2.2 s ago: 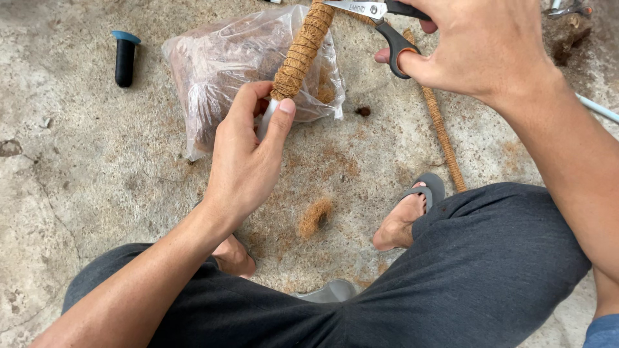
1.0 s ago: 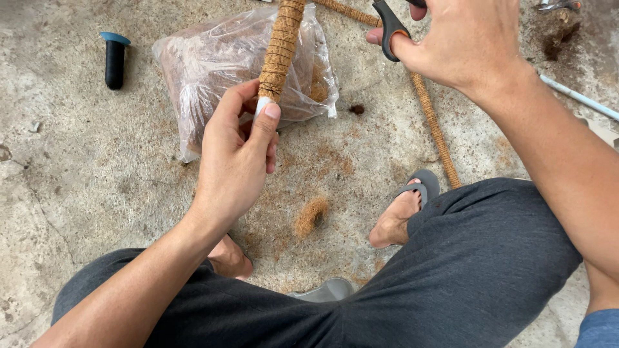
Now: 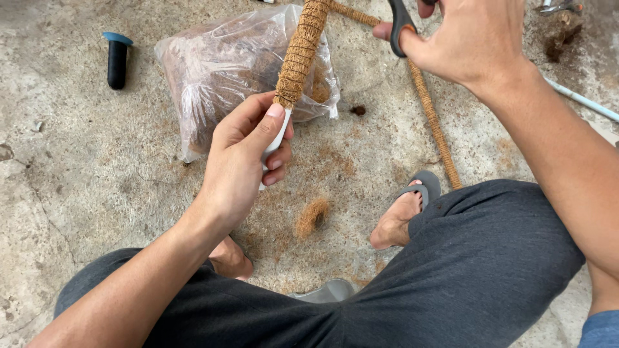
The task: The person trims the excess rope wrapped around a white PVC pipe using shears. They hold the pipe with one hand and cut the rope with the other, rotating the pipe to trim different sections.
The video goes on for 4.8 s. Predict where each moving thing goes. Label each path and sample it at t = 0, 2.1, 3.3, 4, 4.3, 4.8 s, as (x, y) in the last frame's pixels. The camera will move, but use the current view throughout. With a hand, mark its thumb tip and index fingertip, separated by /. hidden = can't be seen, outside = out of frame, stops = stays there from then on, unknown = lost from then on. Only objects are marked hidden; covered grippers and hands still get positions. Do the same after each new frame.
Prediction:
black-handled scissors: (400, 19) (413, 21) (389, 27) (392, 29) (387, 34) (356, 56)
left hand: (277, 107)/(296, 99) (285, 115)/(284, 90) (282, 114)/(269, 81) (271, 107)/(263, 76) (273, 111)/(265, 76) (262, 114)/(265, 93)
right hand: (394, 36)/(432, 29) (418, 24)/(445, 31) (398, 41)/(411, 27) (387, 56)/(435, 45) (386, 51)/(419, 36) (359, 73)/(371, 62)

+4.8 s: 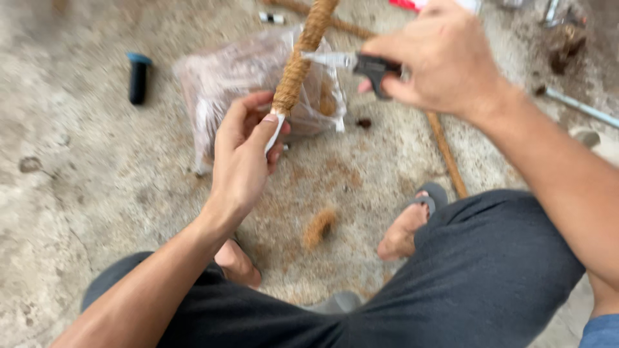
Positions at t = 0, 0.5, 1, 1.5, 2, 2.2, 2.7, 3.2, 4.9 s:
coir-wrapped white PVC pipe: (311, 39) outside outside (141, 20) (302, 70) (327, 75) (370, 82) (381, 87) hidden
black-handled scissors: (360, 64) (360, 89) (363, 69) (351, 47) (353, 99) (395, 84) (387, 88) (389, 84) (455, 6)
left hand: (267, 118)/(271, 97) (84, 50)/(92, 72) (47, 36)/(59, 56) (244, 148)/(242, 155) (335, 216)/(342, 218) (342, 227)/(348, 227) (353, 237)/(364, 213) (354, 232)/(363, 210) unknown
right hand: (363, 79)/(375, 69) (371, 107)/(363, 88) (370, 90)/(372, 72) (351, 76)/(353, 52) (356, 124)/(357, 84) (401, 109)/(396, 71) (404, 108)/(390, 73) (403, 99)/(395, 68) (432, 39)/(454, 19)

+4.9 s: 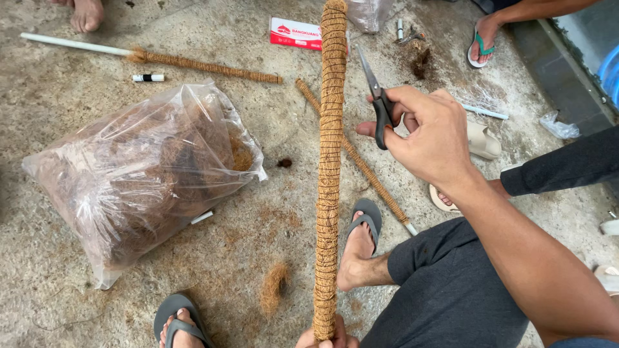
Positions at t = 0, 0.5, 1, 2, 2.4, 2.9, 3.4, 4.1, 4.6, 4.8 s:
coir-wrapped white PVC pipe: hidden (347, 169) (352, 173) (242, 202) (246, 210) (251, 211) (256, 208) (243, 215) stops
black-handled scissors: (378, 99) (403, 76) (408, 67) (326, 224) (318, 237) (314, 237) (313, 240) (318, 242) stops
right hand: (367, 127)/(380, 108) (379, 109)/(389, 90) (390, 97)/(395, 81) (338, 220)/(314, 206) (336, 232)/(309, 219) (327, 231)/(312, 223) (324, 235)/(303, 223) (332, 239)/(312, 226) stops

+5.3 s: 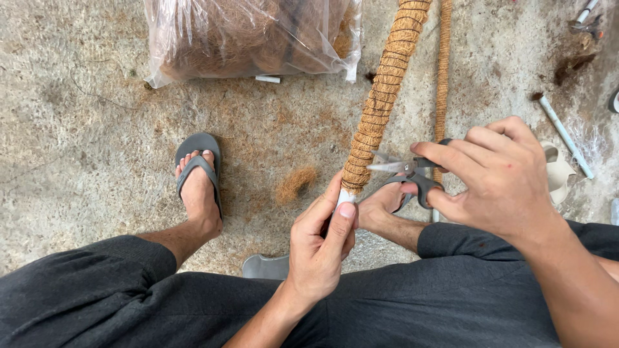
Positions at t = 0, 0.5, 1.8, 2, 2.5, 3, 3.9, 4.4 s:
coir-wrapped white PVC pipe: (382, 99) (399, 101) (397, 83) (393, 82) (392, 84) (389, 81) (382, 92) (376, 78)
black-handled scissors: (412, 170) (428, 155) (418, 148) (424, 142) (433, 141) (416, 162) (398, 161) (385, 170)
left hand: (349, 207)/(348, 168) (362, 209)/(346, 169) (348, 205)/(342, 171) (348, 206)/(339, 170) (351, 204)/(335, 166) (344, 199)/(336, 165) (336, 202)/(330, 167) (323, 201)/(325, 170)
right hand: (435, 173)/(426, 153) (446, 170)/(444, 140) (433, 167)/(431, 132) (437, 154)/(432, 130) (446, 152)/(440, 128) (434, 175)/(426, 143) (404, 173)/(403, 149) (405, 180)/(403, 146)

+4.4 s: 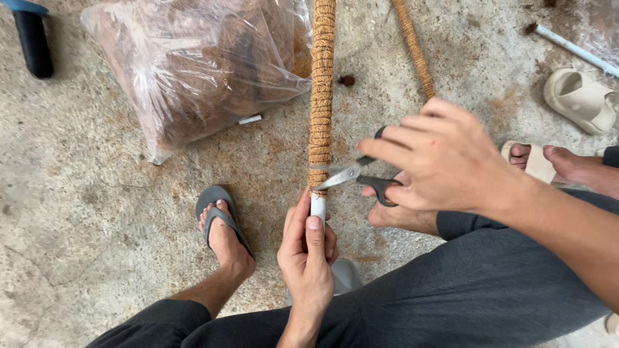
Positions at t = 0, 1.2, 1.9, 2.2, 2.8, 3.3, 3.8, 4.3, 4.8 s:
coir-wrapped white PVC pipe: (321, 97) (313, 97) (291, 109) (307, 113) (304, 112) (331, 115) (315, 115) (320, 94) (317, 54)
black-handled scissors: (360, 173) (367, 169) (371, 152) (361, 157) (365, 147) (357, 163) (361, 177) (355, 166) (394, 88)
left hand: (314, 220)/(310, 191) (306, 220)/(323, 199) (312, 219)/(342, 212) (312, 219)/(344, 216) (302, 216)/(345, 223) (309, 218)/(351, 207) (304, 213)/(337, 211) (306, 218)/(335, 217) (301, 220)/(310, 221)
right hand: (383, 176)/(368, 146) (374, 181)/(376, 147) (395, 164)/(378, 133) (383, 165)/(372, 138) (388, 160)/(371, 128) (380, 160)/(369, 146) (382, 174)/(367, 155) (377, 167)/(369, 157) (390, 126)/(408, 84)

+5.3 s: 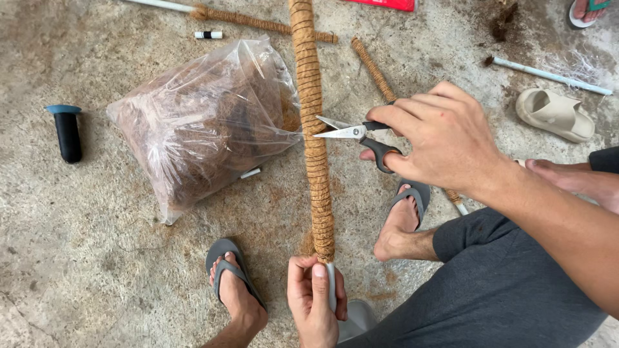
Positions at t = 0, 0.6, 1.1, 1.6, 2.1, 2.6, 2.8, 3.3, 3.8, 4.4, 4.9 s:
coir-wrapped white PVC pipe: (314, 135) (322, 131) (335, 134) (265, 128) (326, 158) (431, 139) (427, 126) (453, 118) (453, 118) (417, 103) (419, 138)
black-handled scissors: (364, 133) (396, 82) (443, 33) (386, 128) (399, 90) (395, 82) (393, 78) (388, 77) (390, 122) (358, 157) (411, 194)
left hand: (317, 266)/(321, 263) (327, 265)/(322, 261) (303, 253)/(329, 254) (269, 224)/(297, 235) (279, 223)/(295, 227) (344, 183)/(351, 181) (361, 175)/(365, 173) (349, 202)/(346, 195) (96, 183)/(89, 156) (77, 196)/(63, 184) (79, 200)/(51, 184)
right hand: (378, 151)/(375, 121) (386, 108)/(404, 89) (420, 63)/(436, 51) (395, 158)/(405, 139) (404, 114)/(412, 105) unknown

